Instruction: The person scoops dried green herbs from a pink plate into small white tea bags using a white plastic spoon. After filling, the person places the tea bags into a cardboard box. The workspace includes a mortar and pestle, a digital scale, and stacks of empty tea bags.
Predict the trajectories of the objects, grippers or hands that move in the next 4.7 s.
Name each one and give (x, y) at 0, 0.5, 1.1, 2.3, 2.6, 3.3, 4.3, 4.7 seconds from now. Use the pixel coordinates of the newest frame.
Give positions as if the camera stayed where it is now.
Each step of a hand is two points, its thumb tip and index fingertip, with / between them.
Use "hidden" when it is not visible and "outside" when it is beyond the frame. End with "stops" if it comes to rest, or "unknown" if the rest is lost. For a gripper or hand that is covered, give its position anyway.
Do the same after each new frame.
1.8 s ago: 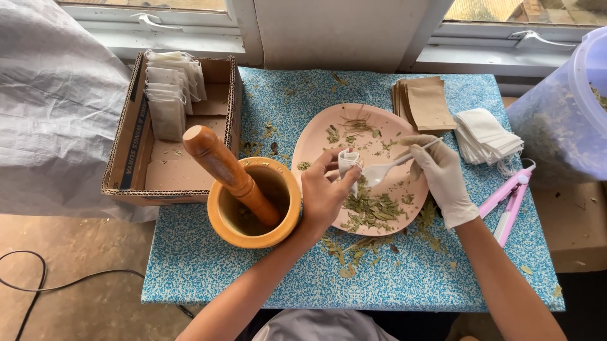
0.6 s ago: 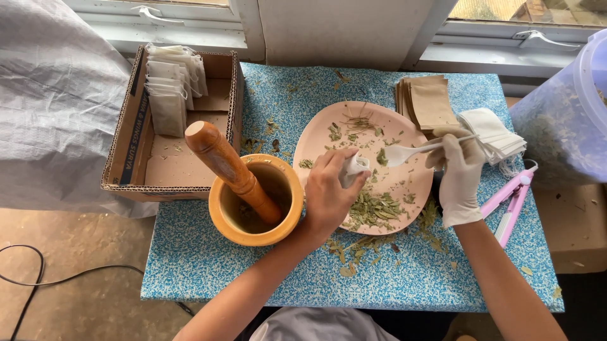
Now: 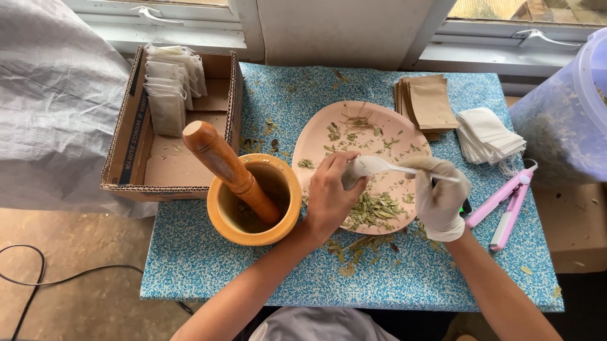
white plastic spoon: (406, 170) (418, 151) (401, 171) (395, 172) (387, 159) (389, 162) (378, 170) (377, 169)
small white tea bag: (355, 170) (350, 168) (342, 162) (344, 164) (342, 162) (337, 159) stops
left hand: (366, 176)/(358, 156) (363, 169)/(353, 153) (358, 159)/(346, 143) (354, 164)/(343, 144) (352, 163)/(343, 144) (348, 157)/(340, 139) (350, 163)/(343, 145) (351, 158)/(346, 142)
right hand: (413, 165)/(402, 165) (447, 147)/(432, 147) (416, 152)/(404, 163) (409, 155)/(401, 163) (397, 156)/(393, 157) (405, 149)/(401, 150) (386, 165)/(383, 169) (387, 160)/(383, 165)

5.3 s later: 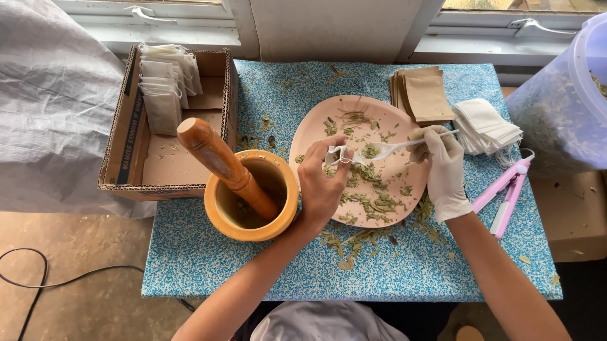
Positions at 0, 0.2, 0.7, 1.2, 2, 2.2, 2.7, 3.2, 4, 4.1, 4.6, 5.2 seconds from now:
white plastic spoon: (405, 144) (421, 140) (414, 149) (406, 158) (384, 152) (386, 155) hidden hidden hidden hidden hidden hidden
small white tea bag: (337, 156) (347, 163) (355, 166) (355, 164) (353, 163) (359, 164) (370, 168) (371, 170) (374, 152) (376, 155) (376, 159) (378, 164)
left hand: (353, 150)/(345, 136) (358, 162)/(351, 148) (365, 176)/(353, 145) (368, 173)/(352, 146) (372, 172)/(355, 159) (375, 175)/(357, 162) (381, 172)/(371, 160) (368, 159)/(376, 166) (375, 167)/(372, 163) (377, 168)/(373, 162) (384, 179)/(379, 170) (383, 182)/(380, 173)
right hand: (430, 131)/(415, 137) (442, 130)/(426, 136) (442, 141)/(424, 146) (426, 160)/(412, 161) (388, 149)/(401, 143) (386, 150)/(389, 151) (391, 161)/(390, 157) (382, 178)/(379, 172) (386, 166)/(383, 156) (390, 162)/(386, 161) (383, 167)/(375, 164) (393, 170)/(364, 165)

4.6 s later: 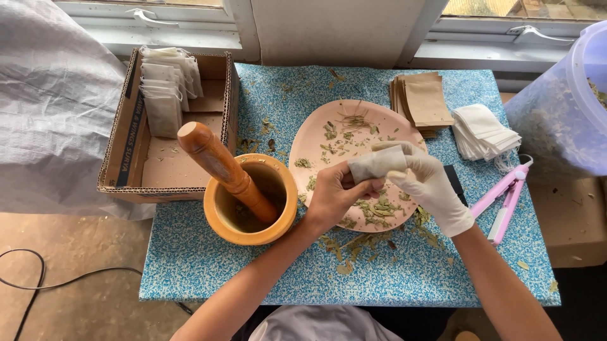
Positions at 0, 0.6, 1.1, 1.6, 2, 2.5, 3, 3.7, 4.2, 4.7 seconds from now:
small white tea bag: (377, 164) (378, 169) (375, 169) (380, 170) (411, 167) (457, 176) (456, 178) (456, 178) (454, 179) (463, 182)
left hand: (384, 183)/(379, 175) (384, 187)/(380, 177) (386, 183)/(378, 173) (371, 166)/(372, 169) (401, 164)/(397, 162) (448, 163)/(443, 161) (446, 155)/(440, 159) (445, 157)/(441, 159) (451, 158)/(447, 159) (480, 177)/(464, 178)
right hand: (384, 172)/(375, 169) (394, 175)/(365, 169) (388, 170)/(384, 172) (386, 170)/(393, 150) (429, 153)/(437, 143) (477, 177)/(487, 166) (483, 176)/(488, 168) (483, 175)/(489, 167) (473, 181)/(496, 150) (487, 178)/(494, 156)

